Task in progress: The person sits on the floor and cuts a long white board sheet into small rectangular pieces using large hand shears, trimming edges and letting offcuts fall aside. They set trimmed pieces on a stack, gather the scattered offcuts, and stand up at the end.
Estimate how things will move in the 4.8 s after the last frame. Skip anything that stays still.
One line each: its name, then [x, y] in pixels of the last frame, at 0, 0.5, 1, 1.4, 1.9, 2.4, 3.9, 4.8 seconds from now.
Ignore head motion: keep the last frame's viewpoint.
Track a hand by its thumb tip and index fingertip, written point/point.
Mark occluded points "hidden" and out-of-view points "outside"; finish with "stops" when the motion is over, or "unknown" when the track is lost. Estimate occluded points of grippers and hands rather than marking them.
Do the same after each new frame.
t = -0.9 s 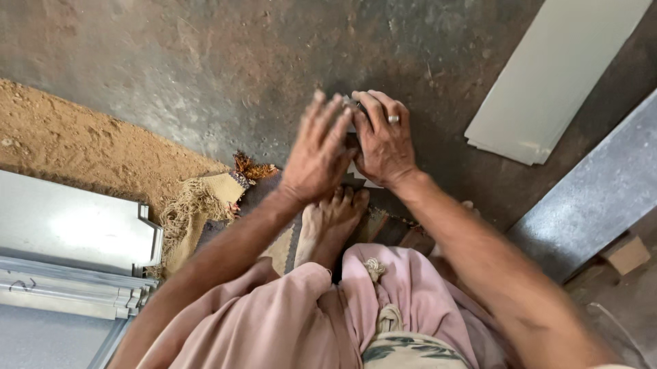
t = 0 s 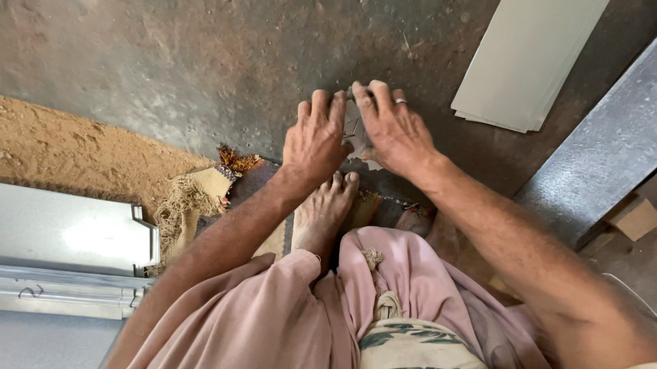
bunch of small grey-white offcuts: [355, 128] [349, 130] [290, 89] [294, 104] [260, 121] [258, 120] [268, 134] [298, 138]
left hand: [347, 151]/[340, 89] [340, 127]/[334, 94] [281, 42]/[322, 43] [260, 58]/[306, 60] [223, 77]/[270, 86] [222, 86]/[266, 77] [240, 94]/[276, 104] [270, 96]/[307, 103]
right hand: [366, 150]/[358, 81] [334, 138]/[354, 106] [287, 104]/[293, 52] [375, 127]/[397, 110] [367, 57]/[394, 12] [345, 137]/[330, 101] [359, 165]/[344, 134] [349, 133]/[359, 117]

